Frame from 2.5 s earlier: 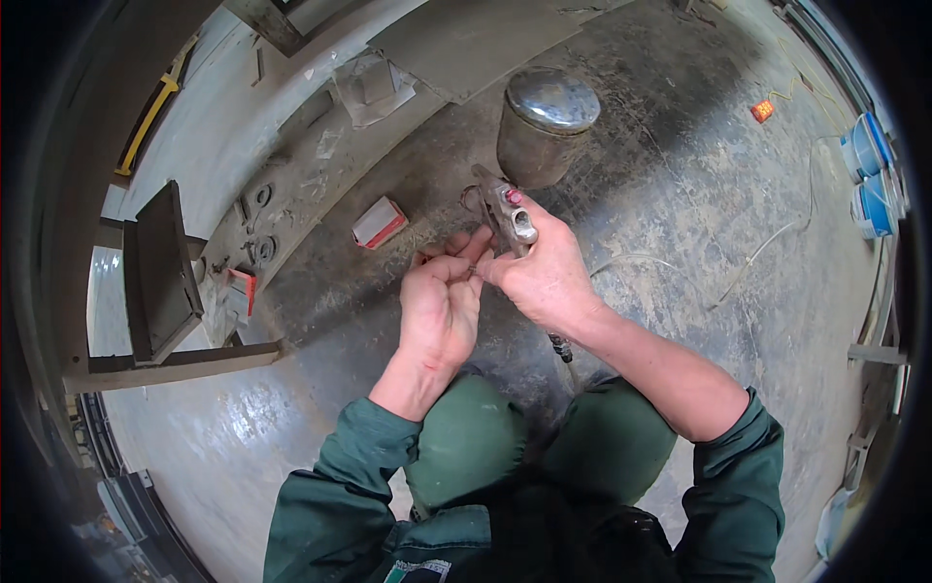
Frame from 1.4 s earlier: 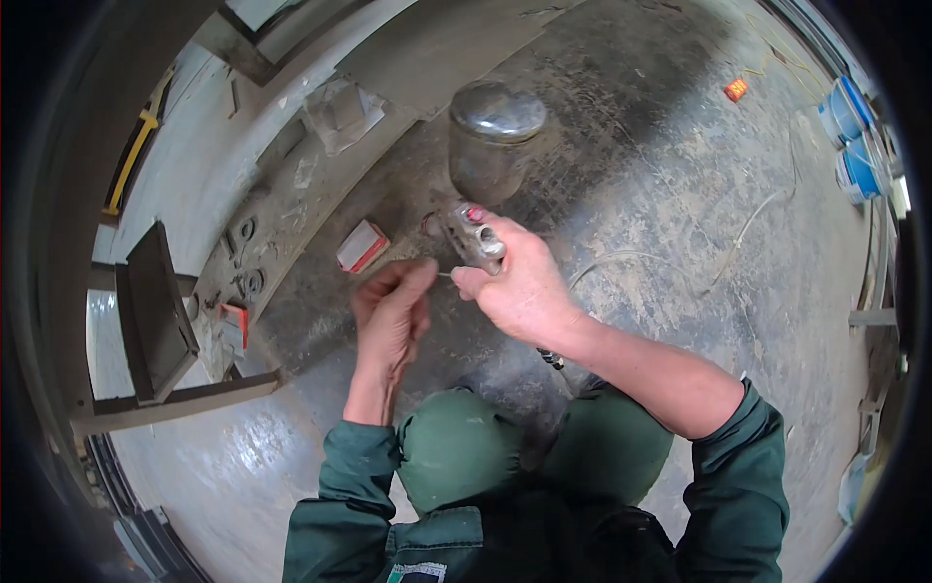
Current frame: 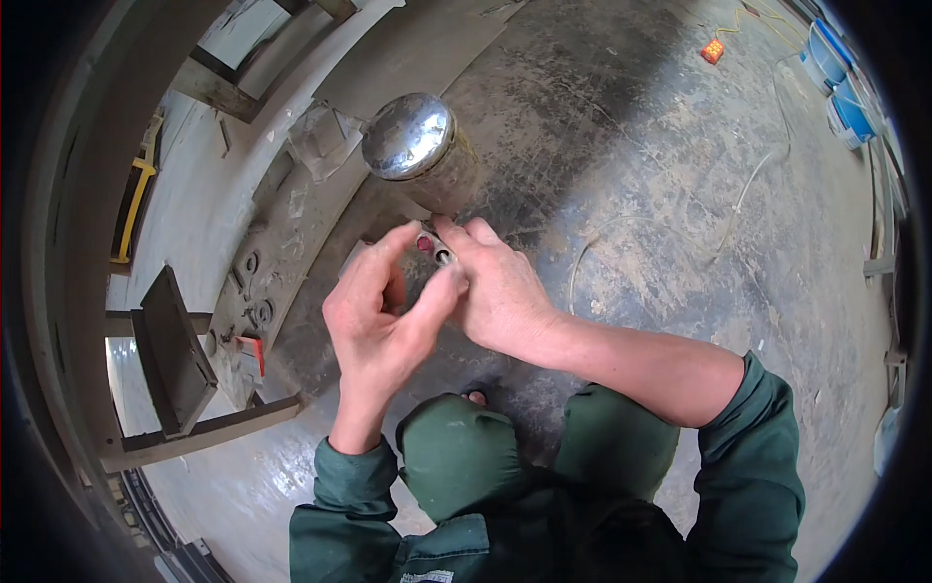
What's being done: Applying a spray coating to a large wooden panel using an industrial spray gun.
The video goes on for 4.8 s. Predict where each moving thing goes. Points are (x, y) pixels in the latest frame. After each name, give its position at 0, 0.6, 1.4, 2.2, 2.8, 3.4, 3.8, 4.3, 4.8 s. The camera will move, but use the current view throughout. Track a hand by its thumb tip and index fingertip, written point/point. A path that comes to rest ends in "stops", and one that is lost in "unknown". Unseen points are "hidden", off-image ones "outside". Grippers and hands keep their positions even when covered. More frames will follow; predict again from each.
metal spray gun with paint cup: (433, 230) (436, 221) (438, 231) (436, 234) (450, 229) (428, 264) (397, 270) stops
red adjustment knob: hidden (378, 314) (392, 300) (463, 268) (485, 256) (465, 277) (420, 277) (422, 282) (429, 266)
left hand: (452, 281)/(412, 233) (377, 324)/(379, 296) (417, 307)/(395, 277) (408, 296)/(389, 252) (410, 245)/(449, 234) (368, 221)/(394, 263) (331, 214)/(363, 257) (337, 202)/(367, 248) (333, 200)/(363, 242)
right hand: (447, 285)/(442, 227) (452, 272)/(449, 217) (451, 283)/(445, 231) (455, 283)/(445, 229) (442, 279)/(434, 229) (430, 322)/(423, 274) (430, 258)/(428, 240) (424, 279)/(436, 272) (431, 256)/(439, 260)

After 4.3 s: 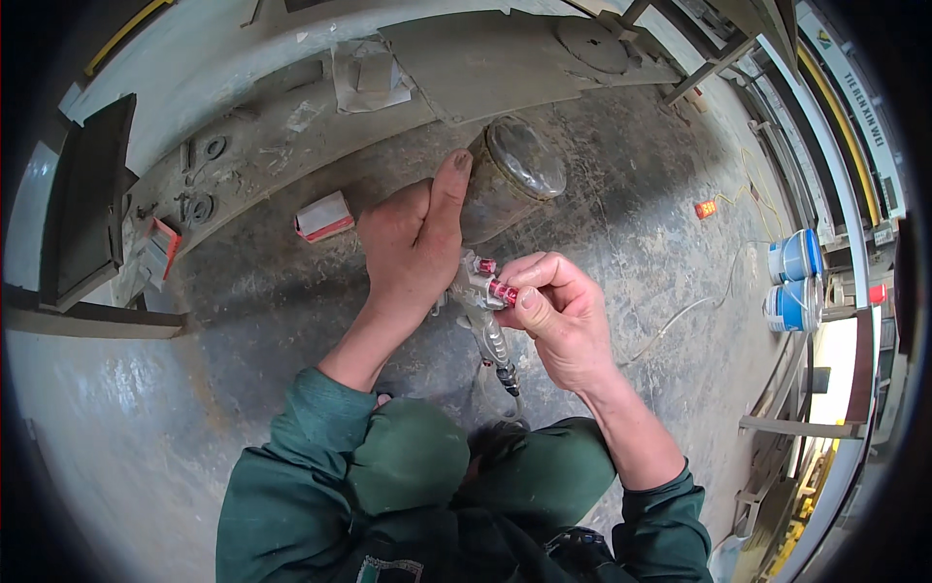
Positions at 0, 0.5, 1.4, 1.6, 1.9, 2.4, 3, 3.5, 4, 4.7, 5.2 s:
metal spray gun with paint cup: (473, 265) (476, 261) (461, 255) (458, 256) (460, 261) (458, 261) (454, 262) (453, 262) (445, 260) stops
red adjustment knob: (504, 293) (499, 278) (486, 274) (485, 275) (488, 277) (485, 278) (483, 278) (487, 280) (478, 278) stops
left hand: (463, 164)/(443, 224) (457, 159)/(441, 215) (431, 156)/(423, 213) (426, 155)/(421, 215) (428, 159)/(423, 215) (425, 157)/(419, 217) (420, 164)/(416, 218) (419, 165)/(417, 220) (408, 165)/(404, 225) (410, 168)/(408, 227) (401, 168)/(402, 231)
right hand: (520, 294)/(514, 289) (511, 270)/(508, 276) (496, 274)/(496, 278) (495, 273)/(494, 278) (497, 270)/(493, 279) (499, 270)/(494, 280) (495, 272)/(498, 270) (501, 290)/(504, 273) (491, 286)/(490, 273) (503, 286)/(485, 271) (494, 283)/(485, 270)

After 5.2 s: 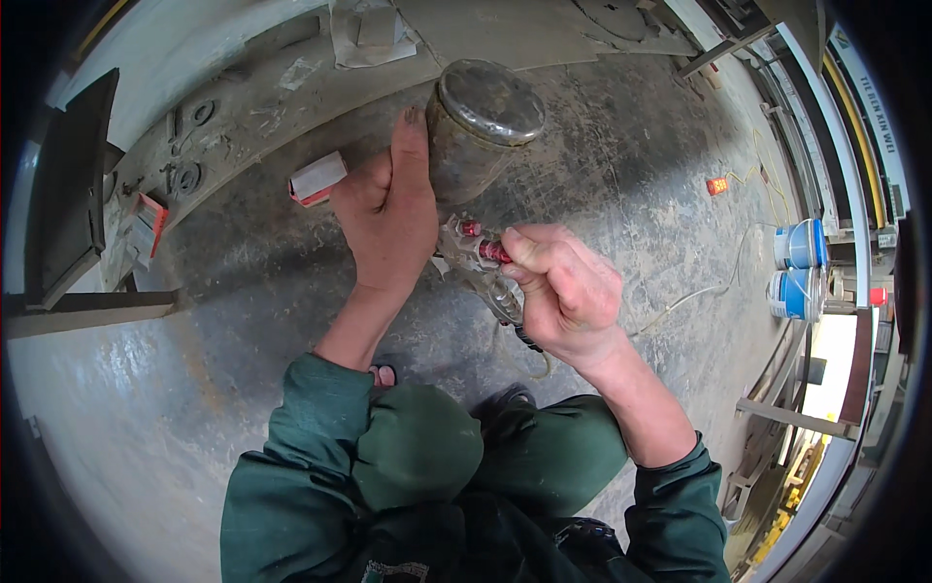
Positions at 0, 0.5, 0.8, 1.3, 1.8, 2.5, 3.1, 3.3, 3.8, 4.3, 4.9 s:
metal spray gun with paint cup: (459, 230) (456, 235) (457, 237) (456, 237) (460, 245) (461, 249) (458, 243) (454, 248) (458, 256) (457, 256) (455, 266)
red adjustment knob: (495, 252) (493, 252) (493, 256) (493, 252) (492, 261) (489, 263) (487, 258) (478, 265) (497, 274) (492, 271) (491, 286)
left hand: (412, 123)/(411, 196) (411, 124)/(408, 197) (414, 128)/(410, 196) (418, 129)/(413, 195) (434, 131)/(421, 194) (440, 138)/(423, 198) (437, 134)/(420, 195) (423, 143)/(410, 207) (427, 149)/(425, 219) (424, 144)/(427, 213) (422, 139)/(424, 211)
right hand: (517, 258)/(510, 244) (502, 260)/(510, 248) (501, 263)/(511, 254) (497, 262)/(509, 260) (499, 263)/(509, 268) (497, 260)/(517, 279) (500, 247)/(497, 290) (489, 262)/(498, 265) (517, 273)/(494, 251) (510, 265)/(463, 299) (510, 284)/(498, 264)

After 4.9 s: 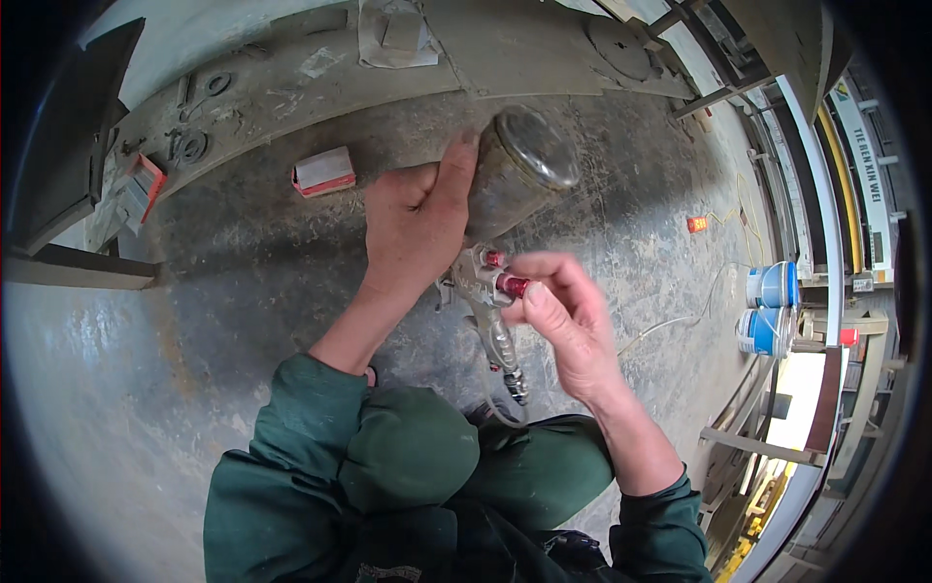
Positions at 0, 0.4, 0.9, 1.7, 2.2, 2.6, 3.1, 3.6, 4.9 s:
metal spray gun with paint cup: (478, 265) (486, 309) (524, 330) (517, 330) stops
red adjustment knob: (513, 286) (520, 342) (545, 364) (538, 360) stops
left hand: (466, 144)/(453, 211) (515, 202)/(473, 253) (578, 242)/(529, 280) (567, 242)/(528, 279) (566, 241)/(531, 279) (569, 242)/(532, 282) (563, 241)/(527, 283) stops
right hand: (535, 283)/(517, 268) (517, 363)/(526, 338) (541, 384)/(555, 370) (540, 369)/(550, 367) (558, 372)/(557, 358) (552, 375)/(560, 368) (537, 367)/(545, 373) (536, 359)/(540, 375) (544, 367)/(558, 365)

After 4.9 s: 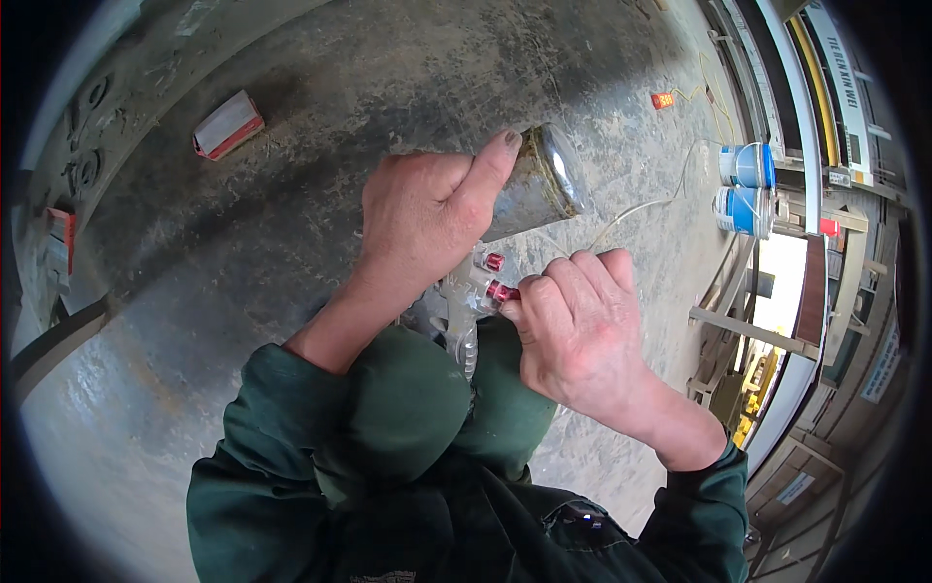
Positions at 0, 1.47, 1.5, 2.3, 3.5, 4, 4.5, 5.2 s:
red adjustment knob: (501, 293) (513, 309) (514, 309) (499, 304) (501, 302) (497, 298) (496, 300) (506, 302)
right hand: (516, 304)/(533, 301) (515, 316)/(534, 313) (516, 317)/(536, 313) (513, 316)/(531, 313) (506, 307)/(522, 315) (508, 304)/(530, 331) (509, 316)/(523, 323) (507, 314)/(536, 317)

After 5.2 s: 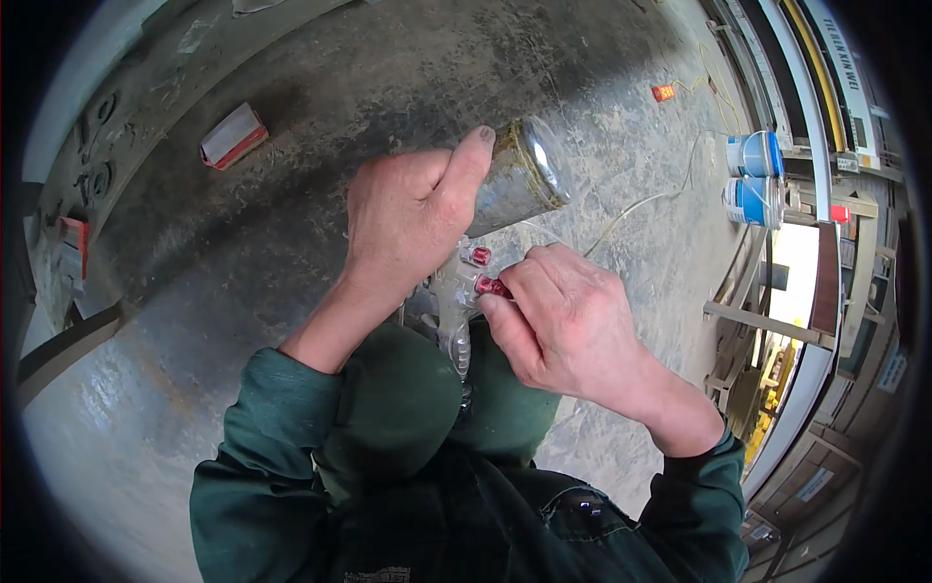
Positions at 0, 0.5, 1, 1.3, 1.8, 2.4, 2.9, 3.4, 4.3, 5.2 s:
metal spray gun with paint cup: (459, 258) (459, 261) (458, 259) (457, 256) (506, 182) (648, 145) (654, 116) (808, 151) hidden hidden
red adjustment knob: (491, 287) (491, 289) (491, 288) (483, 285) (546, 223) (671, 213) (681, 192) (835, 260) hidden hidden
left hand: (487, 139)/(459, 196) (489, 140)/(461, 199) (484, 141)/(457, 198) (479, 139)/(453, 194) (557, 24)/(495, 112) (496, 206)/(427, 230) (512, 188)/(455, 198) (428, 346)/(407, 317) unknown
right hand: (492, 298)/(523, 302) (493, 300)/(520, 296) (492, 298)/(521, 299) (489, 285)/(509, 314) (448, 257)/(437, 221) (617, 163)/(603, 186) (631, 138)/(614, 166) (803, 176)/(764, 174) unknown

